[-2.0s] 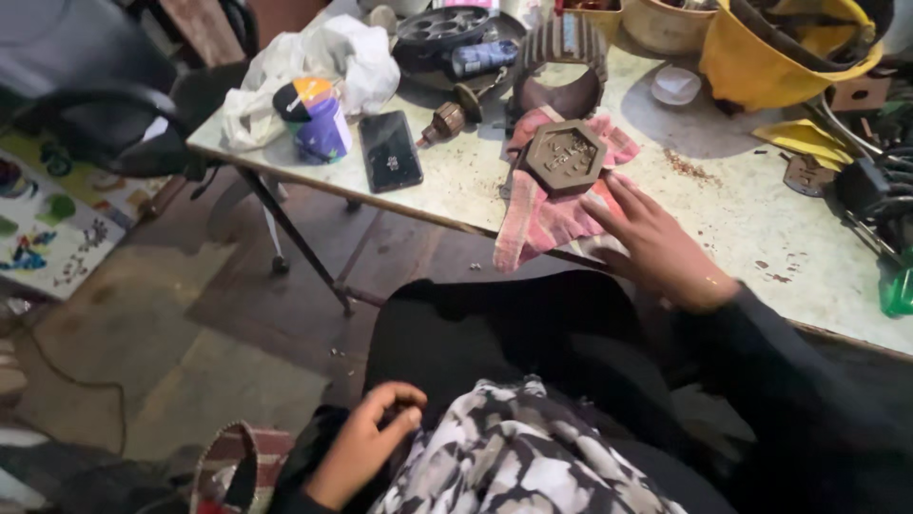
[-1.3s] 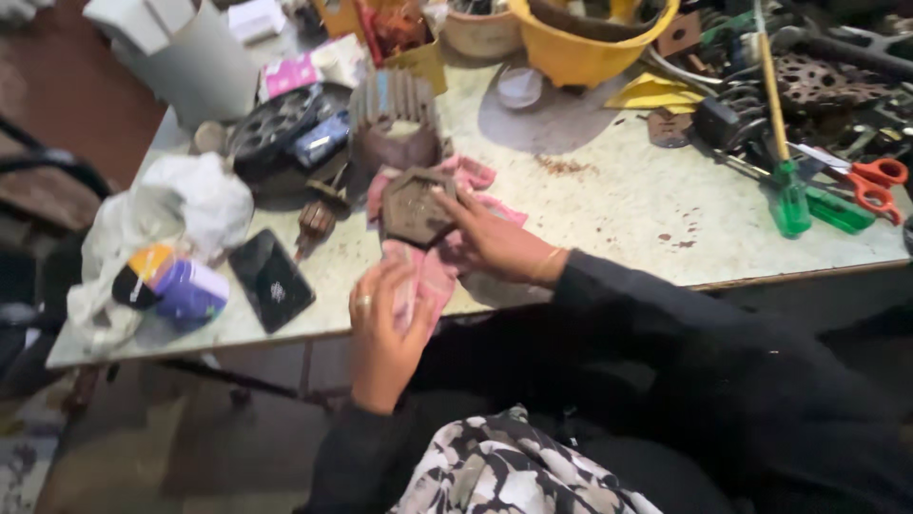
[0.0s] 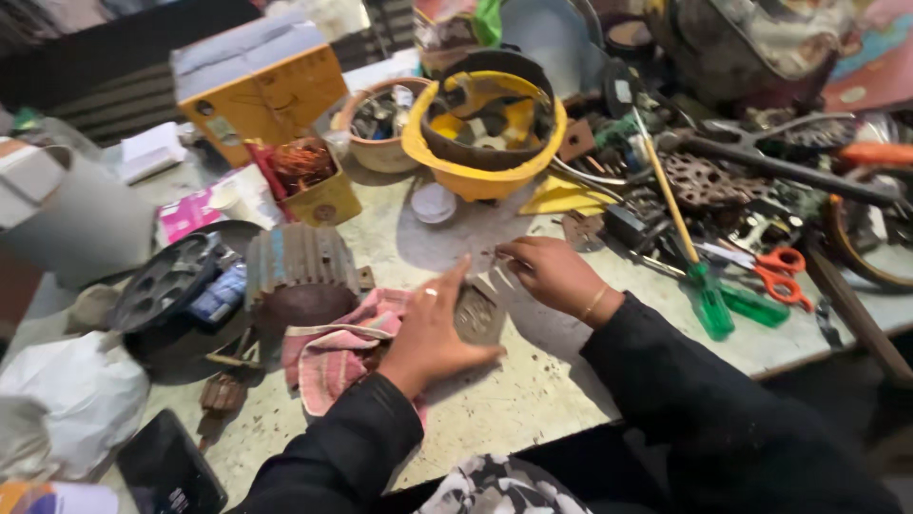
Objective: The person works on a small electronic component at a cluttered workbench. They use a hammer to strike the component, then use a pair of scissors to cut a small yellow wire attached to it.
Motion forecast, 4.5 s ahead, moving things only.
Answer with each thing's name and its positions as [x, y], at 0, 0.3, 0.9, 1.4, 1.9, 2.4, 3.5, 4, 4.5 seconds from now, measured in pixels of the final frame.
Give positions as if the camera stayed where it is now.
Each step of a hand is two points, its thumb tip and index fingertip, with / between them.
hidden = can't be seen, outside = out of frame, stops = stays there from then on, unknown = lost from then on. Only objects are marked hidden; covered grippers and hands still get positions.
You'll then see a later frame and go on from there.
hexagonal iron weight: [476, 314] [447, 286] [449, 307] [449, 304] [452, 302] [457, 296] [468, 328] stops
green circuit board: [778, 228] [778, 228] [793, 205] [785, 189] [838, 181] [824, 175] [435, 269] [420, 274] [424, 289]
left hand: [496, 353]/[461, 254] [472, 317]/[423, 241] [436, 296]/[416, 259] [436, 293]/[417, 256] [441, 294]/[422, 257] [456, 289]/[434, 252] [428, 273]/[438, 267] [427, 278]/[417, 259] [424, 281]/[401, 234]
right hand: [508, 268]/[496, 251] [506, 277]/[496, 260] [785, 215]/[795, 202] [793, 200]/[807, 184] [840, 150]/[836, 140] [824, 171]/[829, 137] [496, 277]/[488, 251] [484, 294]/[470, 264] [559, 215]/[560, 203]

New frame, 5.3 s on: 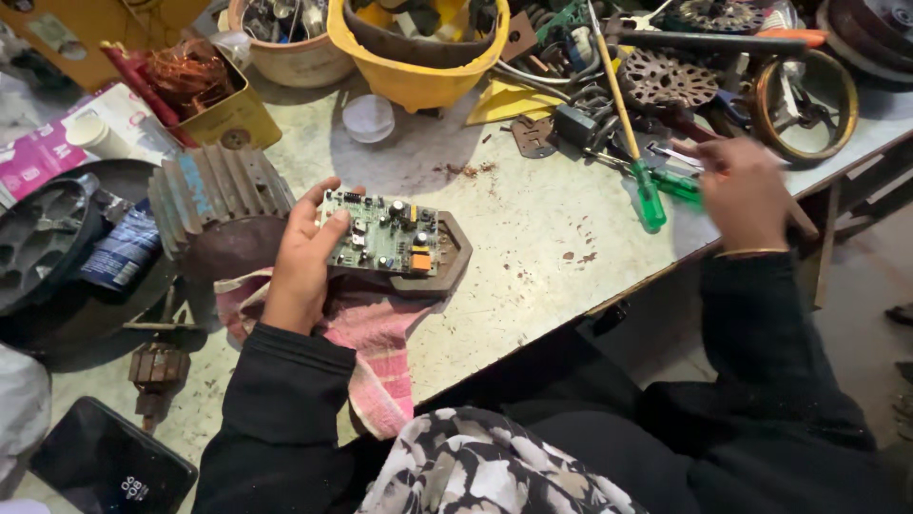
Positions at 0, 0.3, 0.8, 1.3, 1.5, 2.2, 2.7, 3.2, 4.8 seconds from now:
green circuit board: [379, 234] [384, 232] [390, 237] [388, 237] [391, 236] [378, 237] [375, 238] [363, 250] [389, 229]
rusty brown long-handled hammer: [720, 150] [746, 149] [753, 134] [771, 91] [762, 87] [762, 131] [773, 147] [773, 147] [794, 77]
brass metal ring: [806, 107] [806, 107] [806, 107] [806, 107] [806, 107] [806, 107] [860, 92] outside hidden
left hand: [341, 213]/[338, 180] [366, 224]/[335, 186] [374, 227]/[339, 192] [372, 228]/[342, 191] [371, 228]/[345, 194] [362, 230]/[339, 194] [357, 229]/[339, 193] [345, 242]/[325, 204] [370, 225]/[343, 179]
right hand: [706, 164]/[700, 157] [766, 174]/[778, 167] [761, 153]/[784, 140] [792, 110]/[816, 95] [789, 110]/[804, 94] [776, 154]/[798, 134] [819, 122]/[831, 111] outside [818, 60]/[865, 34]

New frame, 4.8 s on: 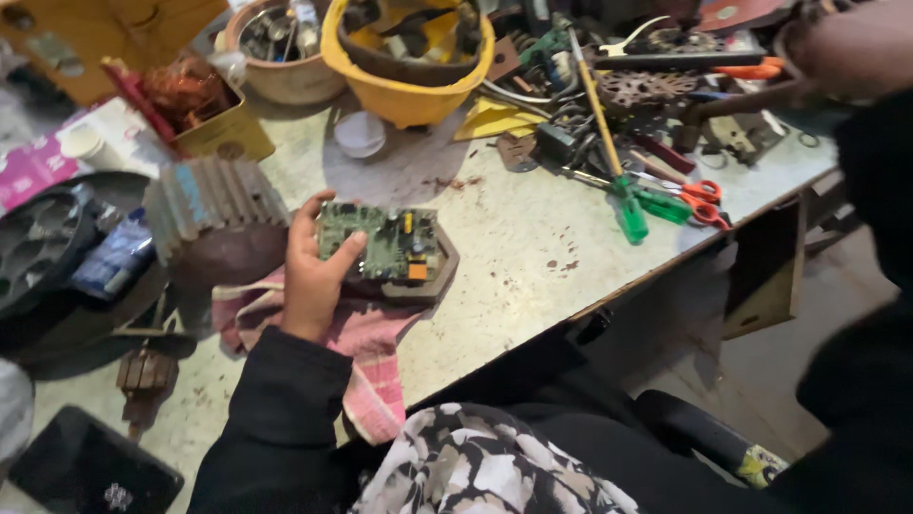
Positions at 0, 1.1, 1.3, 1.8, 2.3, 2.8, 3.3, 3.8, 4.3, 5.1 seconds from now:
pink striped cloth: [359, 340] [359, 340] [359, 340] [359, 340] [359, 340] [336, 336] [350, 358] [327, 364] [339, 359] [339, 359]
green circuit board: [378, 243] [382, 240] [371, 233] [378, 231] [407, 264] [395, 279] stops
rusty brown long-handled hammer: [749, 103] [698, 111] [683, 121] [562, 191] [525, 222] [501, 253] [516, 235] [521, 234] [549, 241] [549, 241]
left hand: [360, 238]/[334, 195] [373, 234]/[339, 183] [369, 230]/[339, 179] [351, 208]/[359, 188] [375, 215]/[361, 188] [266, 313]/[245, 321] [345, 313]/[312, 295] [275, 305]/[281, 292] [278, 354]/[282, 320] [463, 362]/[478, 342]
right hand: [769, 88]/[809, 66] [714, 238]/[722, 212] [689, 270]/[689, 243] [614, 273]/[612, 209] [588, 294]/[576, 235] [562, 312]/[544, 256] [565, 294]/[552, 239] [571, 248]/[547, 225] [650, 339]/[657, 321] [619, 332]/[614, 327]

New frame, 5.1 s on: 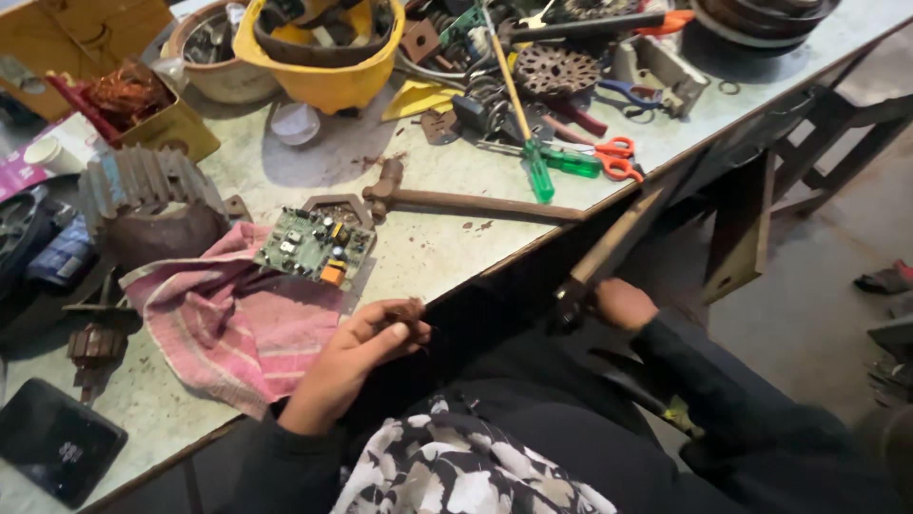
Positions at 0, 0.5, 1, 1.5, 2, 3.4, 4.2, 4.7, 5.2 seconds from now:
pink striped cloth: [235, 314] [235, 314] [235, 314] [235, 314] [238, 327] [254, 271] [254, 248] [210, 234] [247, 230]
green circuit board: [314, 247] [314, 247] [314, 247] [314, 247] [314, 247] [289, 198] [331, 216] [294, 197] [315, 188]
rusty brown long-handled hammer: [471, 203] [471, 203] [471, 203] [471, 203] [471, 203] [471, 203] [476, 203] [463, 186] [500, 140]
wooden cabinet door: [739, 228] [721, 257] [721, 248] stops
left hand: [398, 329]/[416, 311] [506, 326]/[522, 308] [544, 348]/[535, 293] [307, 319]/[294, 284] [205, 338]/[170, 334] [277, 162]/[258, 147] [321, 188]/[311, 180] [304, 177]/[277, 165] [320, 174]/[322, 168]
right hand: [585, 302]/[582, 298] [682, 318]/[676, 299] [560, 280]/[538, 287] [671, 155]/[657, 162] [608, 249]/[616, 237] [396, 255]/[372, 206] [470, 215]/[459, 187] [486, 214]/[478, 175] [497, 191]/[494, 151]

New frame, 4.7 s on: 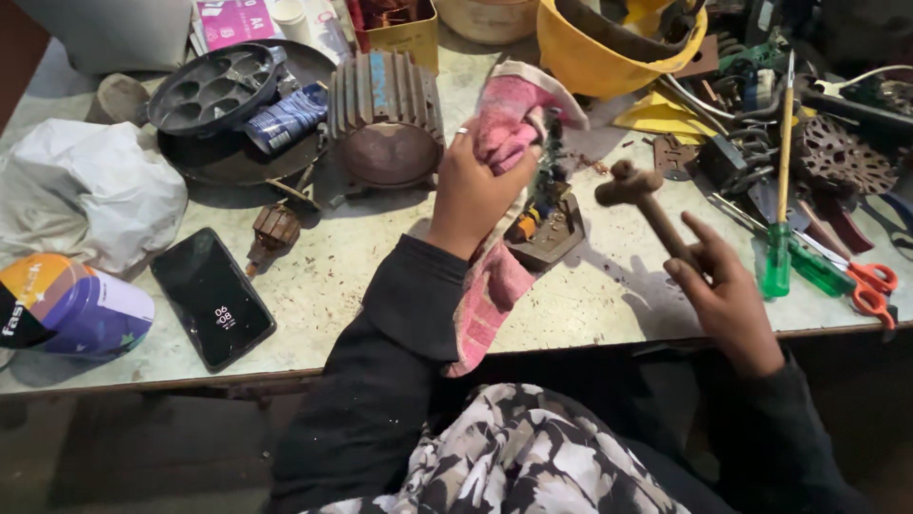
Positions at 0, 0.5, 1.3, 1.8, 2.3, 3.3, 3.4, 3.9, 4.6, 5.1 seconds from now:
pink striped cloth: [502, 200] [509, 201] [512, 206] [510, 204] [489, 218] [486, 219] [487, 222] [487, 223] [498, 217] [509, 211]
green circuit board: [542, 178] [549, 172] [555, 170] [549, 170] [530, 170] [527, 172] [523, 174] [527, 173] [535, 165] [544, 165]
rusty brown long-handled hammer: [659, 226] [774, 214] [696, 212] [647, 225] [660, 254] [820, 80] [826, 35] [802, 52] stops
black-handled claw hammer: [863, 114] [863, 114] [863, 114] [863, 114] [863, 114] [863, 114] [863, 114] [898, 125] [800, 192] [787, 153]
left hand: [533, 152]/[506, 125] [539, 152]/[537, 144] [539, 143]/[535, 139] [533, 150]/[528, 155] [503, 147]/[501, 143] [495, 153]/[497, 153] [493, 154]/[495, 153] [497, 159]/[497, 164] [514, 145]/[508, 152] [533, 137]/[517, 158]
right hand: [674, 267]/[682, 222] [739, 265]/[763, 223] [712, 267]/[716, 216] [664, 282]/[667, 223] [666, 307]/[676, 263] [784, 74]/[775, 54] [817, 34]/[818, 21] [892, 93]/[893, 99] [774, 247]/[781, 240] [709, 241]/[733, 175]

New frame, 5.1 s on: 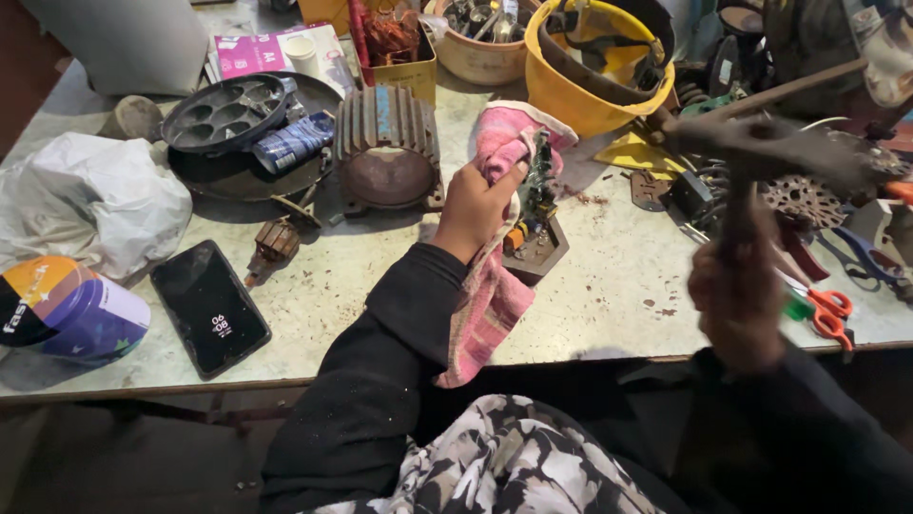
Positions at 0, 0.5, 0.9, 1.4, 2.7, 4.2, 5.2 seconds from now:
pink striped cloth: [499, 236] [502, 245] [500, 243] [492, 244] [477, 261] [488, 273] [481, 216]
green circuit board: [532, 193] [539, 196] [539, 197] [531, 191] [507, 186] [501, 185] [554, 169]
black-handled claw hammer: [745, 186] [604, 232] [596, 242] [588, 251] [590, 227] hidden hidden
left hand: [522, 169]/[507, 188] [529, 177]/[516, 176] [530, 177]/[511, 181] [520, 168]/[502, 178] [492, 160]/[476, 189] [463, 159]/[475, 170] [411, 144]/[427, 137]
right hand: [682, 266]/[701, 206] [632, 284]/[630, 233] [644, 288]/[647, 237] [617, 302]/[615, 247] [608, 275]/[606, 219] [543, 199]/[543, 173] [597, 185]/[605, 148]

